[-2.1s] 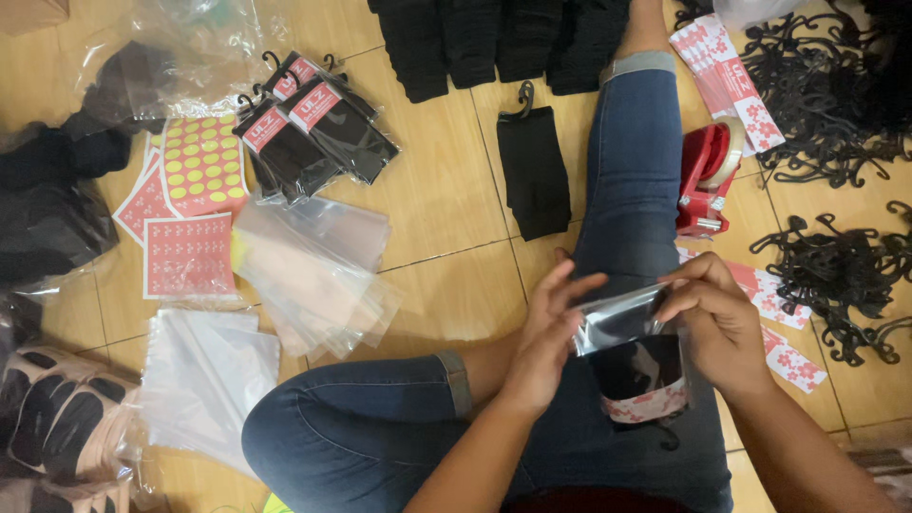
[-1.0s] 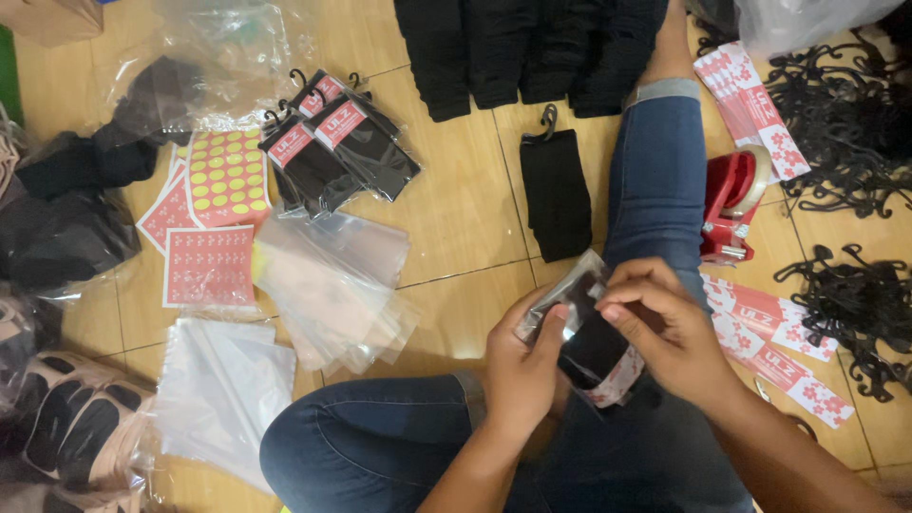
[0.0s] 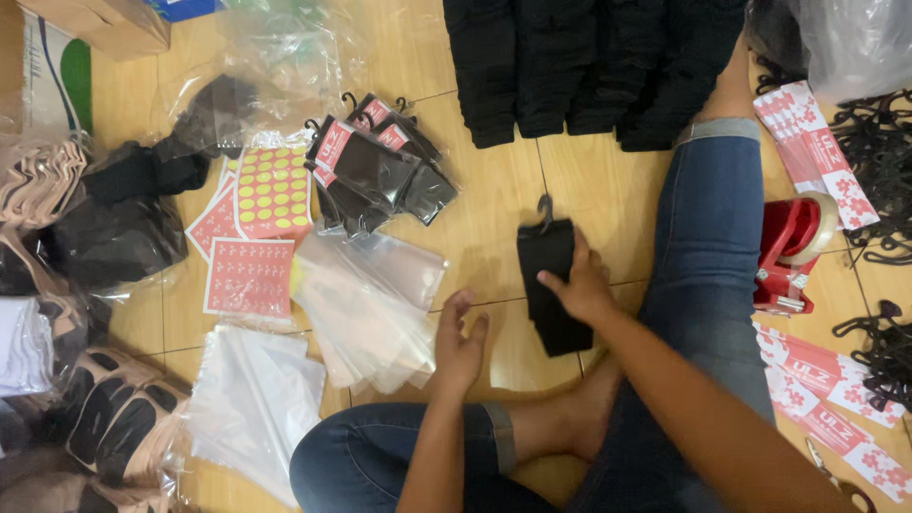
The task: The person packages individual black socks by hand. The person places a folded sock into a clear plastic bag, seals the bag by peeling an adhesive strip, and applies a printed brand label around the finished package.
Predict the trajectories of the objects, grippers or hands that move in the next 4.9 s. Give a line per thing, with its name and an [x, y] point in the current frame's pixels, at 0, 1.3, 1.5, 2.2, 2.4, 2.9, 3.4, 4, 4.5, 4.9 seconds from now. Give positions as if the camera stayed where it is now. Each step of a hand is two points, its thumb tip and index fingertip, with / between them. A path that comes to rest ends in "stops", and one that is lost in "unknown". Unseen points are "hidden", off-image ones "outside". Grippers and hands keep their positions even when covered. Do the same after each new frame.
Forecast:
folded black socks with hook: [553, 282] [680, 476] [681, 477] [686, 475] [685, 477] [699, 479] [710, 474] [700, 470] [699, 467] [706, 465]
pink floral brand label: hidden [811, 408] [806, 407] [674, 428] [675, 431] [685, 442] [710, 438] [699, 439] [699, 439] [703, 456]
left hand: [485, 315]/[466, 290] [682, 422]/[669, 395] [689, 435]/[675, 400] [678, 433]/[671, 415] [665, 425]/[667, 413] [684, 357]/[701, 388] [691, 448]/[662, 397] [694, 438]/[688, 415] [690, 460]/[691, 455] [704, 475]/[704, 477]
right hand: [543, 274]/[581, 229] [823, 442]/[858, 423] [848, 439]/[863, 430] [724, 436]/[725, 394] [728, 437]/[759, 395] [714, 448]/[756, 396] [727, 450]/[773, 410] [716, 449]/[754, 401] [792, 293]/[792, 297] [769, 335]/[747, 330]

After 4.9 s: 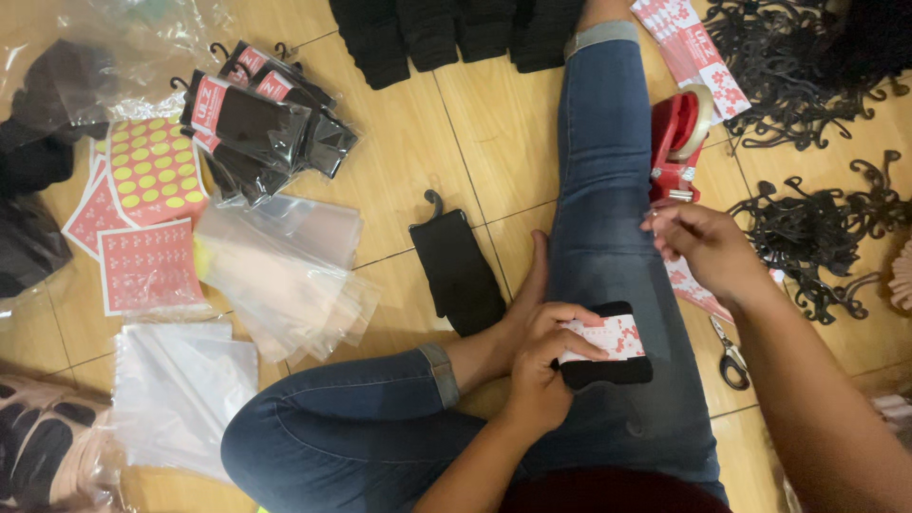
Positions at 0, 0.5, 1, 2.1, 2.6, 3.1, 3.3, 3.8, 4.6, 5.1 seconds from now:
folded black socks with hook: [604, 346] [605, 321] [659, 298] [651, 325] [600, 381] [596, 353] [591, 360] [570, 334] [574, 355] [576, 370]
pink floral brand label: [603, 339] [570, 336] [648, 256] [639, 301] [586, 363] [588, 327] [586, 339] [574, 329] [519, 298] [549, 319]
clear plastic bag: hidden hidden [296, 290] [476, 278] [469, 269] [498, 259] [515, 269] [541, 287] [532, 314] [568, 352]
left hand: [605, 356]/[605, 357] [549, 375]/[527, 289] [295, 312]/[277, 324] [442, 280]/[420, 257] [434, 251]/[419, 254] [537, 292]/[523, 261] [559, 314]/[548, 260] [561, 309]/[533, 272] [490, 300]/[523, 268] [557, 328]/[553, 295]
right hand: [662, 228]/[644, 227] [640, 324]/[627, 302] [663, 260]/[667, 262] [667, 305]/[669, 239] [617, 368]/[603, 315] [608, 333]/[626, 262] [608, 336]/[631, 261] [590, 347]/[606, 285] [585, 356]/[600, 358] [650, 306]/[647, 289]

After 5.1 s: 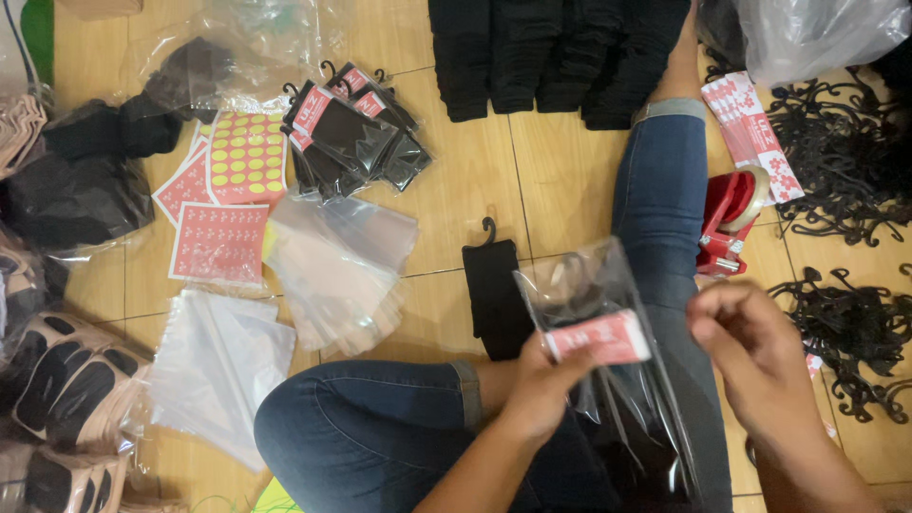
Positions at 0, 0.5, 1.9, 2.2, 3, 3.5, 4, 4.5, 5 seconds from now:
folded black socks with hook: [616, 392] [625, 395] [647, 398] [650, 390] [630, 376] [484, 265] [341, 126] stops
folded black socks with hook: [497, 296] [497, 296] [497, 296] [497, 296] [497, 296] [497, 296] [501, 292] [629, 408] [650, 404]
pink floral brand label: [596, 339] [626, 403] [645, 429] [661, 424] [660, 406] [481, 238] [325, 92] stops
pink floral brand label: hidden hidden hidden hidden hidden hidden [770, 376] [770, 376] [746, 369]
clear plastic bag: [610, 373] [626, 378] [648, 380] [647, 377] [625, 372] [484, 265] [341, 126] stops
left hand: [604, 347]/[602, 319] [630, 358]/[627, 350] [608, 315]/[630, 328] [620, 332]/[639, 348] [595, 352]/[609, 306] [473, 286]/[465, 205] [456, 280]/[440, 245] [639, 342]/[623, 304] [651, 364]/[596, 280]
right hand: [702, 337]/[699, 322] [651, 354]/[648, 344] [701, 310]/[687, 317] [685, 317]/[668, 343] [710, 276]/[704, 274] [594, 293]/[594, 256] [506, 257]/[510, 242] [654, 439]/[652, 426] [771, 393]/[778, 381]

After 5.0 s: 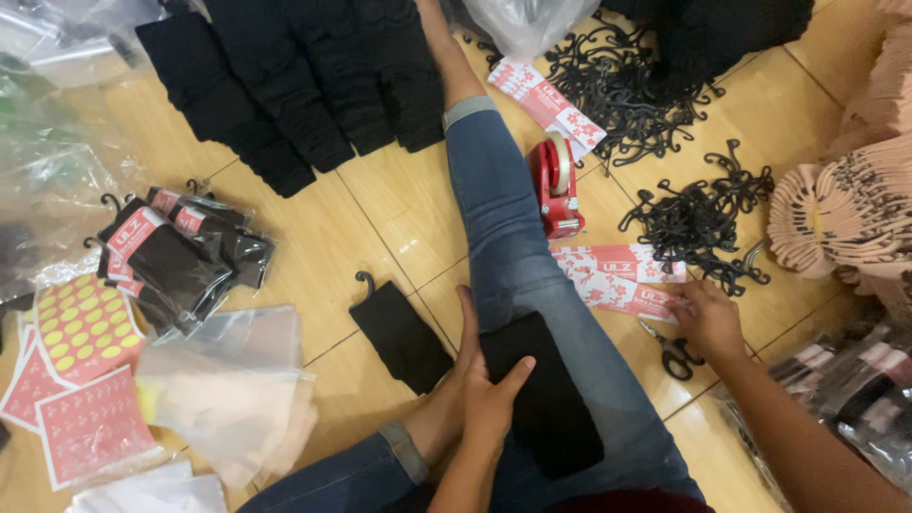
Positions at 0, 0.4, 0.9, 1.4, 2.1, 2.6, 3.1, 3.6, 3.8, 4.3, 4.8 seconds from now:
folded black socks with hook: [542, 395] [538, 395] [521, 401] [533, 392] [515, 390] [514, 389] [446, 393] [373, 454] [309, 502] [526, 352] [516, 355]
pink floral brand label: [641, 298] [641, 265] [527, 357] [529, 360] [530, 352] [530, 356] [476, 369] [469, 392] [424, 409] [544, 289] [539, 289]
left hand: [534, 354]/[461, 297] [543, 359]/[521, 329] [522, 350]/[499, 326] [529, 357]/[510, 342] [517, 366]/[491, 344] [529, 362]/[523, 350] [499, 384]/[495, 376] [476, 386]/[489, 392] [465, 413]/[461, 397] [254, 434]/[237, 457] [239, 430]/[232, 443]
right hand: [672, 306]/[673, 294] [668, 281]/[669, 276] [567, 340]/[551, 304] [560, 354]/[575, 296] [561, 349]/[578, 296] [557, 355]/[563, 301] [581, 219]/[585, 226] [516, 352]/[474, 308] [518, 369]/[482, 329] [560, 280]/[569, 282] [560, 278]/[561, 274]

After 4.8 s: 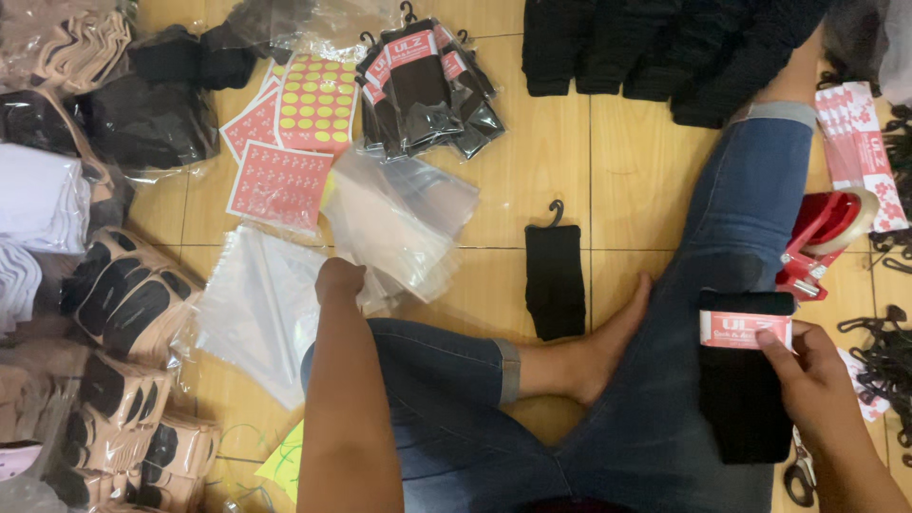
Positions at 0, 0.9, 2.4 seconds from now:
folded black socks with hook: [745, 376] [682, 362] [625, 353]
pink floral brand label: [744, 331] [675, 344] [593, 296]
clear plastic bag: [382, 249] [550, 269] [590, 292]
left hand: [365, 265]/[351, 271] [550, 270]/[535, 255] [612, 315]/[604, 297]
right hand: [767, 335]/[764, 331] [693, 360]/[710, 307] [691, 373]/[671, 319]

